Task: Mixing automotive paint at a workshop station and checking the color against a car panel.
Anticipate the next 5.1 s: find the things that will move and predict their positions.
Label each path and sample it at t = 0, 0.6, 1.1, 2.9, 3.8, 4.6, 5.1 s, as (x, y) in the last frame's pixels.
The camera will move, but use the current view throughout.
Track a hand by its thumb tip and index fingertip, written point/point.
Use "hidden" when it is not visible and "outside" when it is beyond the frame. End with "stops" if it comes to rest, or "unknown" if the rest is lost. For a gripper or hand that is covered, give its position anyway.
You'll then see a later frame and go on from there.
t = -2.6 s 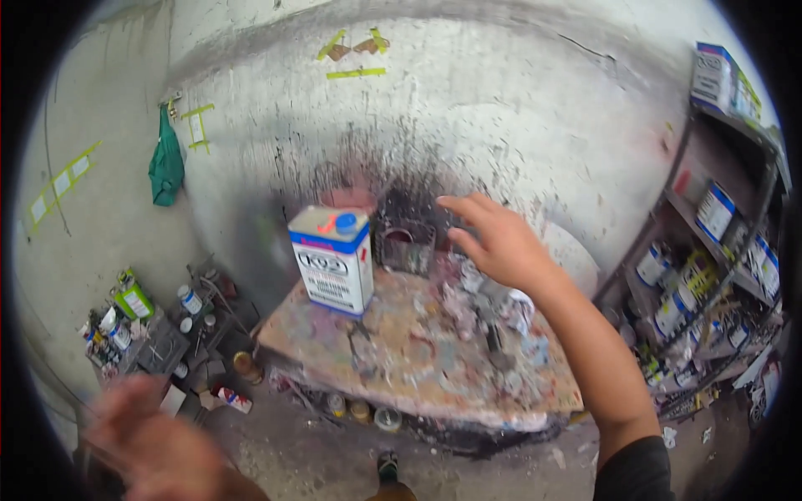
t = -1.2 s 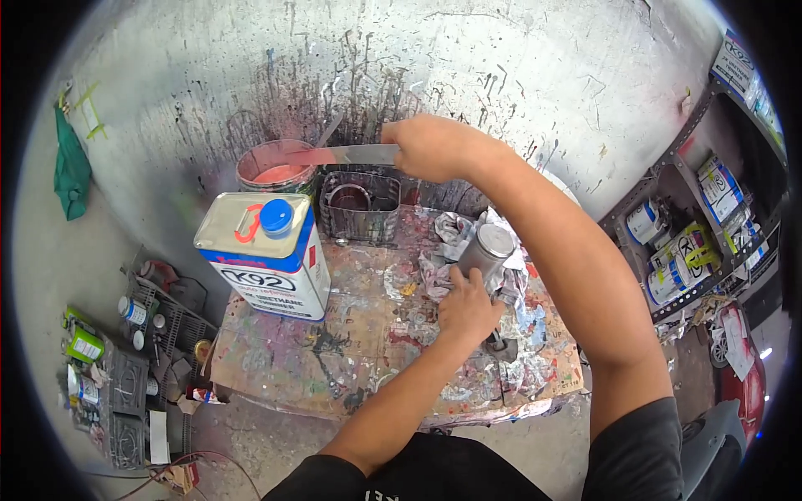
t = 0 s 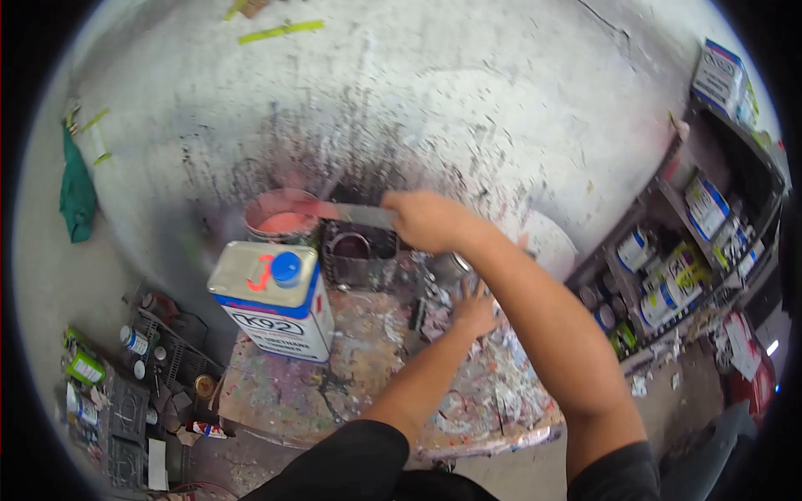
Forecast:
long metal stirring blade: (355, 214) (525, 268) (538, 356) (561, 369) (668, 446) (683, 406) (680, 393)
paint-stained rag: (499, 363) (505, 356) (522, 355) (538, 358) (525, 326) stops
left hand: (501, 307)/(497, 286) (484, 311)/(502, 308) (531, 300)/(530, 305) (531, 326)/(527, 329) (677, 373)/(676, 370) (675, 410)/(670, 415) (555, 496)/outside
right hand: (397, 219)/(388, 212) (553, 325)/(550, 314) (542, 381)/(541, 381) (565, 405)/(563, 403) (673, 480)/(671, 481) (687, 433)/(686, 433) (686, 423)/(682, 421)

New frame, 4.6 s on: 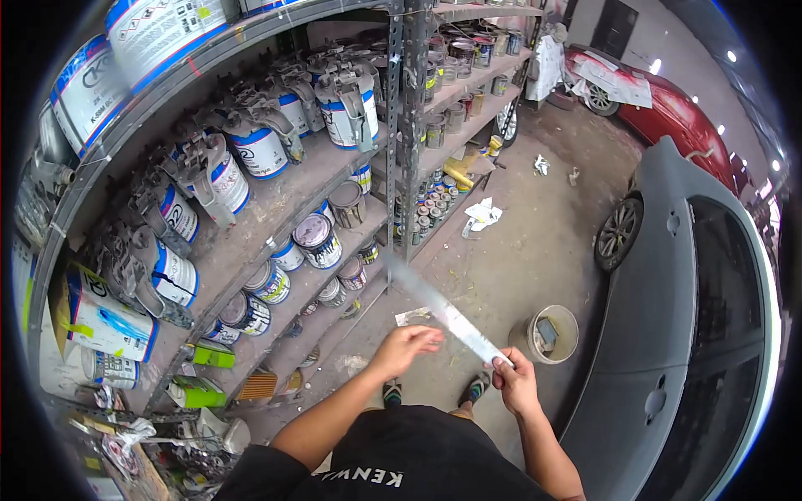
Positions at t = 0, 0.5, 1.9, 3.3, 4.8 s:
long metal stirring blade: (445, 313) (423, 289) (149, 490) (625, 233) (449, 162)
left hand: (427, 332)/(433, 334) (399, 460)/(402, 470) (126, 475)/(126, 470) (428, 217)/(408, 214) (324, 163)/(310, 165)
right hand: (496, 357)/(492, 358) (491, 325)/(481, 321) (174, 490)/(168, 484) (614, 228)/(613, 235) (446, 171)/(431, 175)

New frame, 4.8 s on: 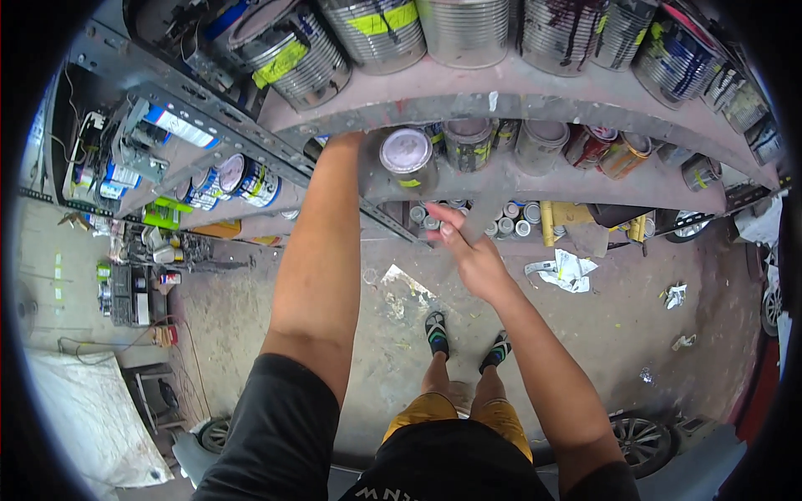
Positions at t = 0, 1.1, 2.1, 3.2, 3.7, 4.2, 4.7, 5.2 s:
long metal stirring blade: (479, 219) (466, 166) (567, 341) (589, 377) (597, 369) (574, 342) (512, 337) (488, 336)
small ribbed can of gray-green paint: hidden (381, 236) (434, 328) (475, 340) (493, 335) (482, 289) (532, 334) (526, 326)
round metal can lid: hidden (344, 240) (438, 296) (485, 329) (506, 324) (491, 266) (543, 321) (541, 323)
left hand: (368, 94)/(363, 86) (370, 260)/(321, 201) (445, 352)/(439, 243) (506, 388)/(473, 259) (519, 377)/(485, 246) (524, 329)/(440, 214) (549, 385)/(522, 255) (537, 364)/(535, 275)
right hand: (445, 229)/(431, 211) (443, 178)/(455, 156) (584, 392)/(598, 340) (626, 416)/(631, 367) (625, 409)/(630, 360) (587, 393)/(594, 355) (561, 372)/(574, 344) (545, 378)/(556, 354)

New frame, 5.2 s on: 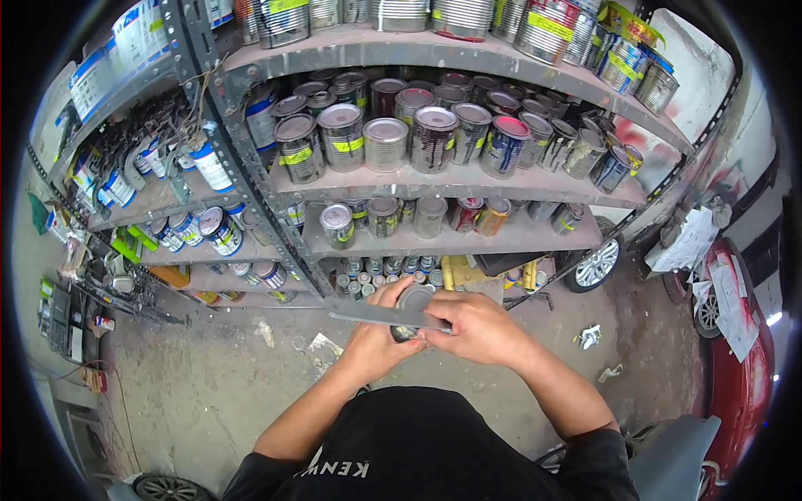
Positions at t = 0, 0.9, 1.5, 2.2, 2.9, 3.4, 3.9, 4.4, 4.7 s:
long metal stirring blade: (386, 314) (476, 260) (518, 268) (475, 297) (473, 304) (477, 309) (490, 273) (504, 267) (480, 291)
small ribbed can of gray-green paint: (411, 313) (419, 344) (416, 320) (407, 317) (406, 320) (407, 322) (408, 314) stops
round metal can lid: (417, 302) (442, 294) (410, 273) (394, 276) (391, 278) (389, 278) (387, 274) stops
left hand: (426, 342)/(410, 278) (426, 380)/(430, 312) (431, 347)/(416, 289) (425, 340)/(399, 289) (424, 343)/(398, 291) (422, 344)/(396, 292) (421, 335)/(398, 287) stops
right hand: (429, 338)/(432, 322) (464, 279)/(462, 282) (479, 284)/(449, 280) (421, 317)/(427, 311) (416, 323)/(419, 316) (424, 318)/(422, 307) (459, 289)/(456, 292) (507, 261)/(497, 265) (424, 310)/(422, 300)

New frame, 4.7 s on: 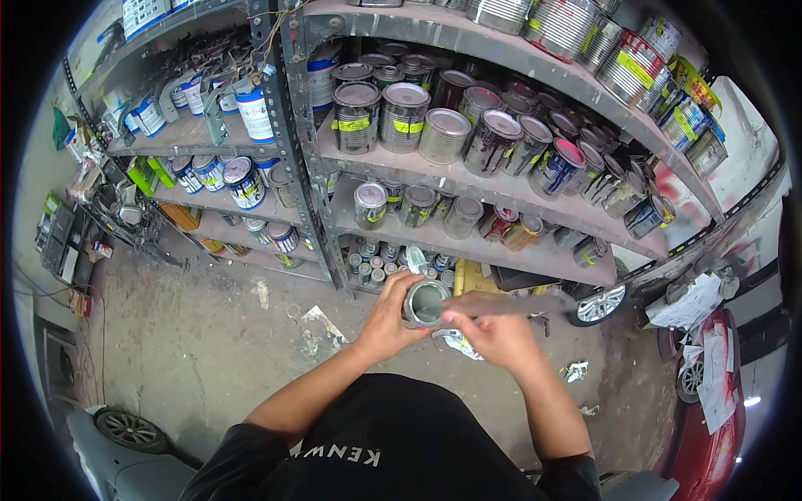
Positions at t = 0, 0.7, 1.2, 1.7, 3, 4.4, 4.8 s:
long metal stirring blade: (508, 306) (506, 326) (547, 275) (576, 279) (567, 330) (490, 385) (498, 271)
small ribbed can of gray-green paint: (426, 304) (425, 303) (436, 282) (462, 282) (453, 300) (446, 315) (429, 314)
round metal can lid: (415, 259) (416, 257) (427, 241) (459, 239) (463, 255) (456, 266) (443, 271)
left hand: (434, 329)/(423, 275) (434, 329)/(423, 273) (448, 306)/(432, 254) (469, 310)/(459, 255) (458, 331)/(461, 270) (448, 343)/(457, 281) (434, 341)/(441, 285)
right hand: (448, 312)/(447, 302) (452, 309)/(454, 294) (554, 270)/(543, 271) (551, 275)/(541, 277) (589, 331)/(574, 330) (478, 330)/(481, 324) (451, 294)/(462, 303)

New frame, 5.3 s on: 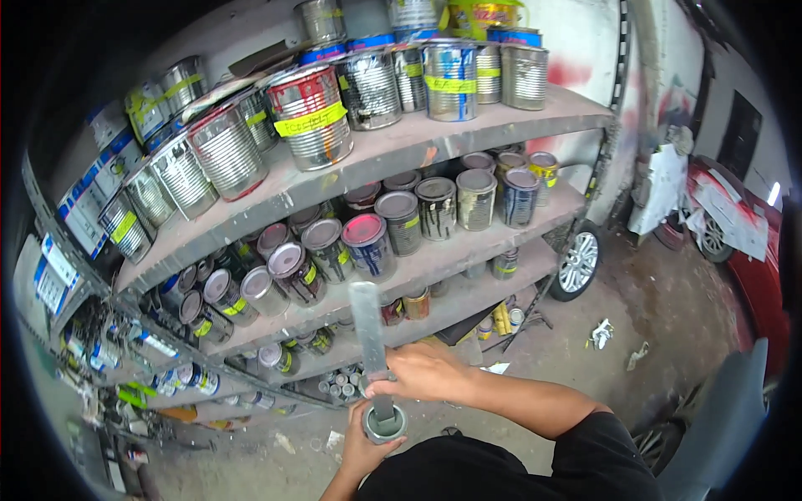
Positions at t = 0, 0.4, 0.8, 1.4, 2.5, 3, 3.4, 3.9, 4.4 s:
long metal stirring blade: (372, 351) (344, 358) (323, 372) (328, 366) (269, 444) (282, 449) (303, 436) (309, 431) (307, 438)
small ribbed can of gray-green paint: (383, 422) (392, 425) (387, 426) (390, 420) (345, 463) (349, 459) (372, 446) stops
round metal can lid: hidden hidden hidden hidden (316, 447) (326, 449) (349, 436) (354, 431) (350, 436)
small can with blue paint drips: (520, 197) (520, 197) (515, 196) (505, 212) (512, 198) (512, 198) (512, 198) (512, 198) hidden
left hand: (407, 438)/(372, 401) (422, 436)/(378, 408) (414, 436)/(364, 415) (419, 429)/(371, 408) (363, 464)/(320, 458) (360, 458)/(330, 460) (382, 445)/(353, 447) stops
right hand: (374, 400)/(385, 367) (442, 279)/(448, 254) (504, 213)/(536, 185) (496, 240)/(521, 204) (491, 305)/(502, 283) (443, 306)/(442, 298) (441, 311)/(440, 306) (440, 312)/(440, 308) (421, 268)/(420, 251)

